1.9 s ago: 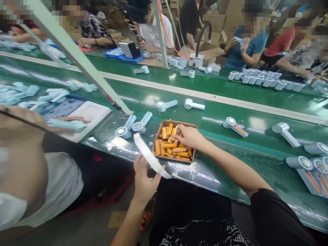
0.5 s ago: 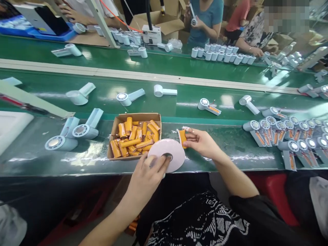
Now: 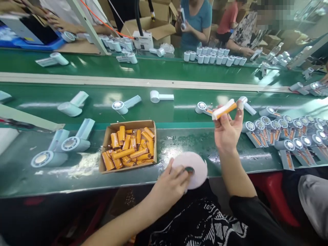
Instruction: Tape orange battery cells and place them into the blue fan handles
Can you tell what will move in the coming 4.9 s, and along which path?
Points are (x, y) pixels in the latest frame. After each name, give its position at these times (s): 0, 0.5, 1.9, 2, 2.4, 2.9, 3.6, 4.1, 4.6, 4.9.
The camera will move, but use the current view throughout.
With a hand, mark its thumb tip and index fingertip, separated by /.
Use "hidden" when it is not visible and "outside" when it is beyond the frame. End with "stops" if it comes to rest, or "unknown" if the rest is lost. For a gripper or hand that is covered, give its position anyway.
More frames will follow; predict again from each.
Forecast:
white foam tape roll: (189, 170) (183, 148) (183, 148) (183, 148) (183, 148) (183, 148) (150, 148) (107, 177) (138, 171) (158, 166)
orange battery cell: (225, 111) (226, 130) (186, 101) (180, 101) (185, 106) (186, 108) (187, 112) stops
orange battery cell: hidden hidden hidden hidden hidden hidden hidden hidden (154, 130) (175, 148)
light blue fan handle: (160, 96) (166, 99) (171, 108) (171, 109) (179, 110) (179, 107) (182, 109) stops
left hand: (183, 176)/(190, 172) (172, 91)/(169, 89) unknown
right hand: (221, 111)/(229, 98) (223, 133)/(227, 124) (186, 106)/(189, 104) (187, 103)/(187, 99) (187, 110)/(184, 107) (182, 112)/(182, 112) (168, 185)/(171, 180) (143, 134)/(141, 131) (156, 135)/(160, 133) (177, 153)/(180, 148)

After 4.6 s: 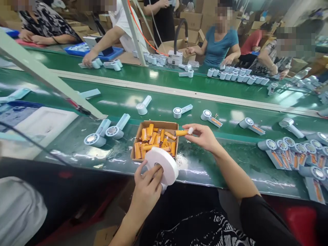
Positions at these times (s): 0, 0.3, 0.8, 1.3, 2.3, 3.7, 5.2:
white foam tape roll: (161, 166) (177, 166) (184, 170) (197, 167) (196, 156) (196, 156) (142, 156)
orange battery cell: (182, 133) (195, 152) (198, 161) (216, 162) (233, 144) (209, 122) (225, 124)
light blue fan handle: (182, 111) (182, 111) (182, 111) (182, 111) (194, 120) (202, 122) (219, 121)
left hand: (156, 176)/(164, 169) (167, 176)/(179, 169) (174, 177)/(186, 173) (191, 177)/(201, 169) (193, 121)/(193, 120) (203, 117)/(203, 116) (148, 166)/(146, 157)
right hand: (183, 137)/(186, 136) (201, 155)/(203, 152) (202, 166)/(198, 161) (219, 159)/(222, 153) (235, 139)/(241, 132) (209, 122)/(208, 120) unknown

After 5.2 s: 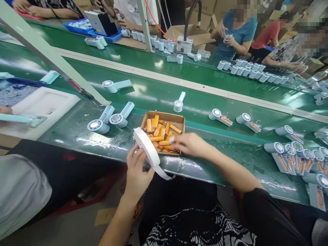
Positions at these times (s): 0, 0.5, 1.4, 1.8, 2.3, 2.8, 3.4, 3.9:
white foam tape roll: (147, 148) (167, 167) (188, 167) (204, 181) (203, 163) stops
orange battery cell: hidden (189, 131) (207, 161) (262, 136) (238, 151) (251, 161) (237, 138) (222, 118)
light blue fan handle: (179, 102) (179, 102) (179, 102) (179, 102) (179, 102) (209, 111) (213, 117) (213, 119)
left hand: (152, 158)/(152, 150) (161, 173)/(169, 170) (181, 174)/(191, 171) (197, 185)/(206, 180) (203, 130)/(199, 130) (203, 111)/(199, 111) (203, 119)/(203, 119) (208, 119)/(206, 120)

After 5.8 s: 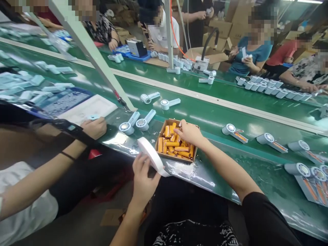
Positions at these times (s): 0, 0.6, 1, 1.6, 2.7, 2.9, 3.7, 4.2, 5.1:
white foam tape roll: (151, 156) (173, 162) (192, 167) (225, 174) (216, 166) stops
orange battery cell: (178, 130) (195, 148) (209, 158) (265, 166) (268, 176) (284, 193) (231, 124) (215, 124) (219, 128)
light blue fan handle: (170, 103) (170, 103) (170, 103) (170, 103) (170, 103) (170, 103) (210, 122) (213, 122) (216, 123)
left hand: (159, 166)/(153, 157) (162, 171)/(174, 164) (182, 175)/(194, 169) (219, 182)/(226, 174) (211, 176)/(213, 166) (197, 125)/(193, 121) (203, 123)/(203, 124) (211, 119)/(209, 119) (209, 124)/(214, 119)
right hand: (175, 130)/(180, 127) (194, 155)/(195, 152) (211, 160)/(209, 153) (269, 163)/(273, 161) (270, 175)/(283, 173) (276, 185)/(294, 191) (233, 125)/(235, 118) (217, 125)/(214, 122) (217, 127)/(217, 127)

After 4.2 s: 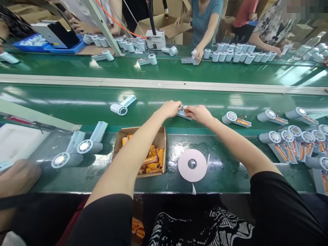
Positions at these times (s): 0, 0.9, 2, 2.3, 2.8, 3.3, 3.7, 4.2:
white foam tape roll: (192, 165) (192, 165) (193, 166) (194, 178) (169, 202) (173, 194) (181, 191) (184, 190)
orange battery cell: (188, 113) (191, 118) (199, 122) (201, 125) (232, 124) stops
orange battery cell: hidden hidden hidden hidden (147, 137) (189, 157) (217, 166) (216, 166)
light blue fan handle: (181, 113) (187, 111) (193, 113) (196, 113) (204, 114) stops
left hand: (179, 109)/(179, 109) (178, 116)/(183, 108) (188, 182)/(196, 165) (190, 192)/(194, 180) (173, 209)/(173, 203) (173, 204)/(176, 198) (180, 200)/(184, 194) (181, 200)/(187, 195)
right hand: (187, 115)/(185, 112) (187, 117)/(188, 116) (195, 117)/(195, 117) (195, 123)/(196, 123) (149, 138)/(147, 139) (188, 165)/(182, 156) (213, 175)/(211, 160) (217, 177)/(215, 164)

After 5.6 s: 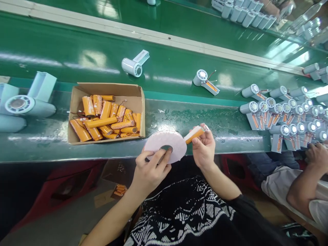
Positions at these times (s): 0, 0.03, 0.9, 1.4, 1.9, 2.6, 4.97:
white foam tape roll: (165, 148) (166, 147) (173, 129) (173, 129) (173, 129) (173, 129) (171, 126)
orange battery cell: (195, 135) (197, 135) (213, 127) (202, 99) (189, 64) (180, 72) hidden
light blue fan handle: (135, 64) (135, 64) (144, 55) (146, 54) (162, 68) (169, 71) hidden
left hand: (167, 158)/(174, 148) (168, 157)/(174, 147) (157, 74)/(154, 66) (156, 68)/(150, 61) (166, 78)/(161, 76) (172, 75)/(167, 74) (170, 137)/(173, 131)
right hand: (192, 139)/(198, 126) (192, 140)/(198, 128) (215, 129)/(220, 123) unknown

